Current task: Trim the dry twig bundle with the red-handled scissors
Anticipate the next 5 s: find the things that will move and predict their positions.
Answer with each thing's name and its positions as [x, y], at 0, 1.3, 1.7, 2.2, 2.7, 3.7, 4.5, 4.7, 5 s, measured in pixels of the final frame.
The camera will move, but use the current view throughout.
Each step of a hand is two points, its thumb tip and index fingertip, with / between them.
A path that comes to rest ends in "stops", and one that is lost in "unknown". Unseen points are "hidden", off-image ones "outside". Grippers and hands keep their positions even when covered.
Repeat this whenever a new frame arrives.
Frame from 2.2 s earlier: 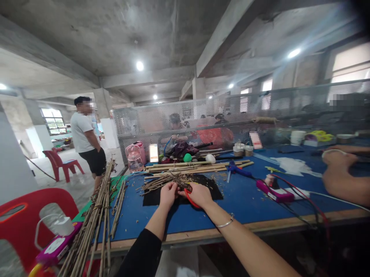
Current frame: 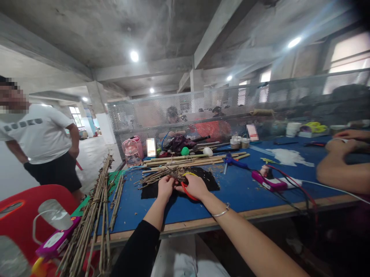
red and yellow handled scissors: [183, 184] [183, 185] [184, 185] [184, 184] [187, 178] [190, 176] [198, 172] [199, 172] [201, 168]
left hand: [175, 176]/[176, 178] [173, 177]/[175, 181] [173, 178]/[175, 182] [173, 177]/[176, 179] [177, 182]/[177, 184] [150, 170]/[153, 170] [175, 178]/[171, 185] [176, 179]/[173, 184] [176, 179]/[177, 182]
right hand: [177, 187]/[185, 182] [179, 187]/[186, 183] [178, 186]/[187, 186] [179, 186]/[187, 184] [183, 179]/[190, 178] [184, 176]/[191, 178] [192, 168]/[194, 172] [189, 170]/[192, 174] [191, 170]/[193, 170]

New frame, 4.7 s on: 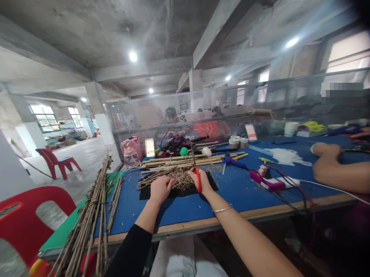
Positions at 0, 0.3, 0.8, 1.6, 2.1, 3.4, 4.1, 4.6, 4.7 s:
red and yellow handled scissors: [197, 172] [200, 169] [194, 170] [197, 187] [190, 184] [205, 172] [202, 169] stops
left hand: [174, 180]/[172, 184] [175, 179]/[176, 183] [177, 176]/[179, 177] [166, 177]/[167, 177] [170, 180]/[172, 181] [170, 177]/[172, 174] [161, 180]/[162, 178] [159, 184]/[159, 184] [158, 182]/[158, 183]
right hand: [187, 171]/[190, 174] [189, 170]/[192, 171] [186, 172]/[189, 173] [192, 174]/[195, 198] [187, 171]/[190, 193] [202, 167]/[203, 181] [203, 173]/[202, 172] [200, 170]/[200, 169] [203, 172]/[203, 171]

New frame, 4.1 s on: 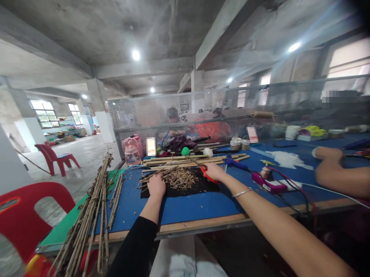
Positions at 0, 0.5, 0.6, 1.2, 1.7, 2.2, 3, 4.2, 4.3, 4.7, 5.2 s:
red and yellow handled scissors: [204, 169] [204, 167] [206, 168] [217, 165] [205, 169] [187, 169] [189, 169] [195, 166] [193, 167] [186, 168] [186, 178]
left hand: [162, 180]/[164, 177] [161, 183]/[160, 183] [160, 181]/[160, 182] [158, 182]/[158, 180] [159, 177]/[160, 173] [175, 179]/[176, 175] [171, 171]/[174, 172] [160, 172]/[160, 166] [165, 170]/[166, 164] [182, 176]/[184, 175] [173, 174]/[172, 173]
right hand: [205, 173]/[204, 172] [202, 171]/[203, 169] [205, 173]/[205, 171] [214, 173]/[215, 174] [205, 171]/[206, 172] [182, 172]/[183, 172] [181, 168]/[182, 167] [187, 169]/[189, 168] [186, 170]/[187, 169] [181, 171]/[182, 170] [183, 181]/[189, 177]

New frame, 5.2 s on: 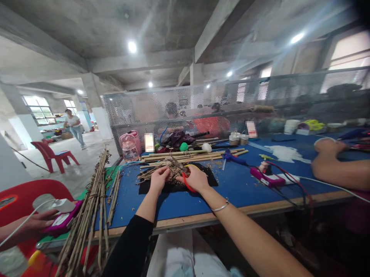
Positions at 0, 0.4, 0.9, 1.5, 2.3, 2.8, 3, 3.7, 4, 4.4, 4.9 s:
left hand: [171, 169]/[170, 168] [175, 173]/[175, 172] stops
right hand: [181, 177]/[187, 173] [176, 183]/[183, 175] [176, 182]/[183, 176] [176, 182]/[184, 175] [176, 182]/[184, 177] stops

